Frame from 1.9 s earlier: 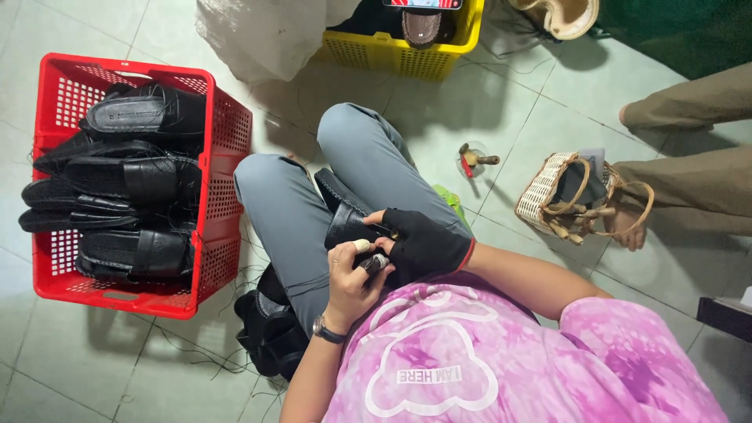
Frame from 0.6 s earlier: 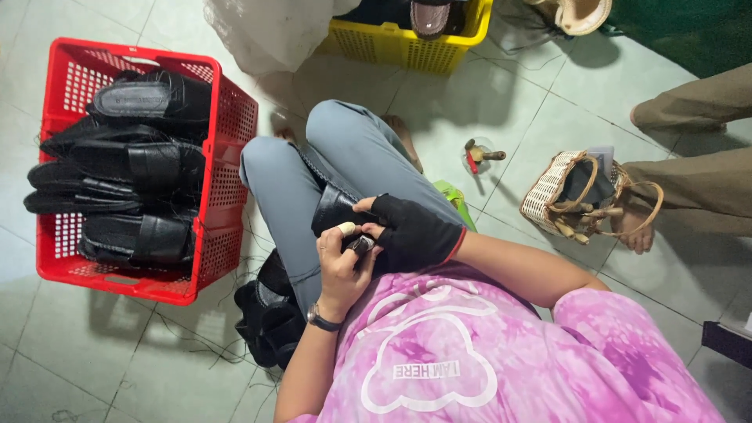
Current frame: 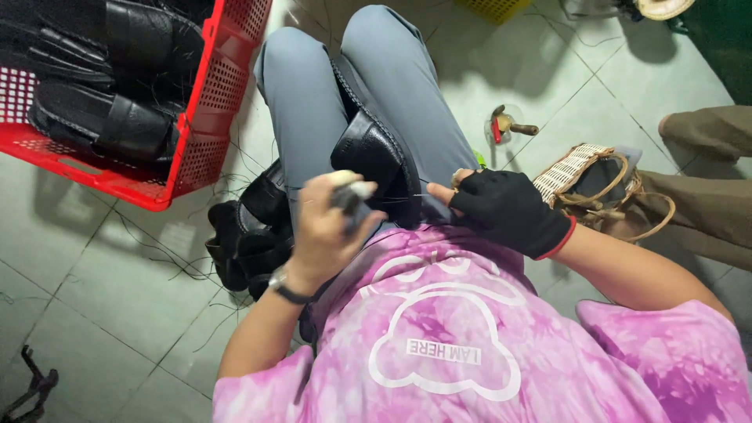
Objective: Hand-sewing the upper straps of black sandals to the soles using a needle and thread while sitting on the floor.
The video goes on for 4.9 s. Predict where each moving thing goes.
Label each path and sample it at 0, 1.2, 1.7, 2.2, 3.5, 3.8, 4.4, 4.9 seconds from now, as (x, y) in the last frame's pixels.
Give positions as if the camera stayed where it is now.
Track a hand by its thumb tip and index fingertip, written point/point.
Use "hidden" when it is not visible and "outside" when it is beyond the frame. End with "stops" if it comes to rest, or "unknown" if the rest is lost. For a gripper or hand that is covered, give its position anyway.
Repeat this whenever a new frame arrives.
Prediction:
black slide sandal: (374, 150) (372, 139) (370, 142) (370, 146) (376, 147) (376, 148) (394, 138) (389, 137)
sewing needle with black thread: (456, 188) (420, 198) (414, 195) (417, 196) hidden hidden hidden hidden
left hand: (374, 209)/(368, 185) (422, 212)/(400, 185) (421, 212)/(394, 189) (407, 204)/(386, 206) (435, 211)/(423, 179) (432, 218)/(422, 175) (455, 213)/(424, 176) (452, 213)/(425, 186)
right hand: (451, 206)/(429, 186) (463, 214)/(426, 188) (445, 210)/(413, 184) (438, 203)/(424, 184) (477, 208)/(454, 168) (513, 174)/(505, 173) (459, 201)/(462, 161) (459, 177)/(449, 164)

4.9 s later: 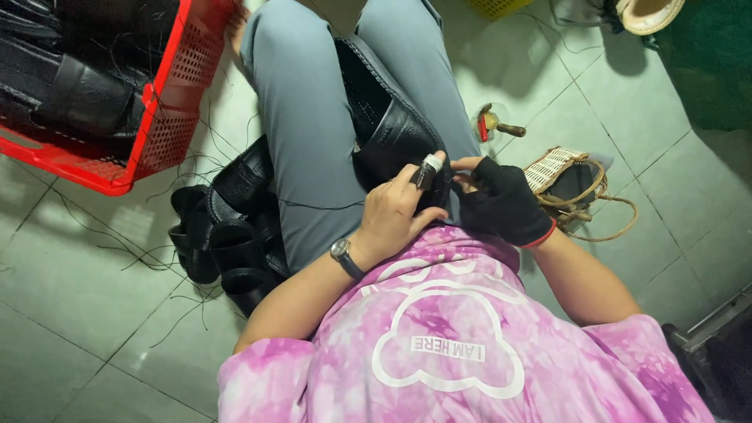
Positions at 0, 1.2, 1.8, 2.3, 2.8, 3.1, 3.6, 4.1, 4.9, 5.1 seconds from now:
black slide sandal: (394, 132) (401, 122) (407, 125) (380, 131) (386, 149) (394, 147) (369, 145) (356, 152) (365, 155) (360, 157)
sewing needle with black thread: hidden (500, 169) (553, 189) (548, 116) (518, 144) (457, 185) (415, 204) (394, 202) (399, 197) (403, 192)
left hand: (457, 216)/(431, 187) (459, 145)/(449, 133) (446, 189)/(445, 141) (453, 205)/(437, 178) (228, 191)/(280, 170) (177, 180)/(132, 185) (397, 226)/(376, 172) (307, 239)/(287, 213) (371, 238)/(348, 186) (366, 240)/(343, 191)
right hand: (461, 179)/(453, 165) (485, 166)/(482, 159) (530, 214)/(511, 219) (511, 133)/(499, 140) (496, 149)/(489, 147) (455, 195)/(439, 177) (405, 215)/(387, 193) (389, 218)/(371, 193) (392, 215)/(372, 196) (388, 201)/(376, 196)

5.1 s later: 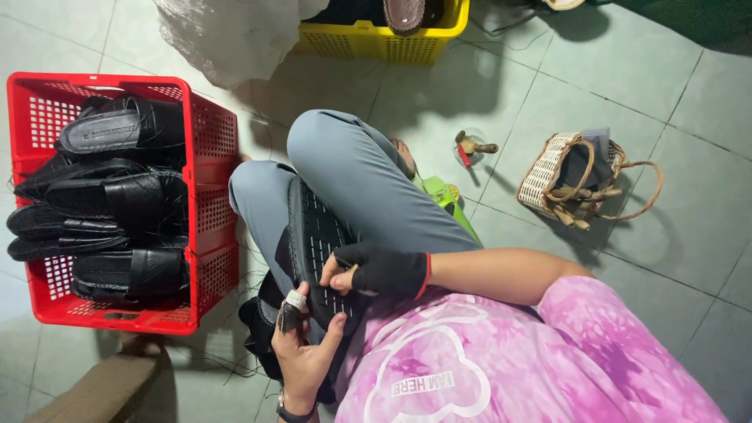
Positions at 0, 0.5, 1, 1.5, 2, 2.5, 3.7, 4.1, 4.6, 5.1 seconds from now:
sewing needle with black thread: (350, 270) (348, 263) (348, 262) (348, 261) (349, 261) (350, 261) (348, 261) (350, 256) stops
left hand: (340, 320)/(306, 288) (341, 319)/(307, 285) (342, 318)/(308, 283) (342, 316)/(307, 282) (343, 316)/(307, 281) (344, 316)/(308, 281) (343, 310)/(307, 280) (354, 308)/(313, 272) stops
right hand: (339, 283)/(329, 283) (338, 273)/(331, 274) (338, 272)/(331, 273) (338, 271)/(331, 272) (338, 272)/(332, 272) (339, 271)/(331, 273) (336, 271)/(330, 271) (338, 266)/(335, 263) stops

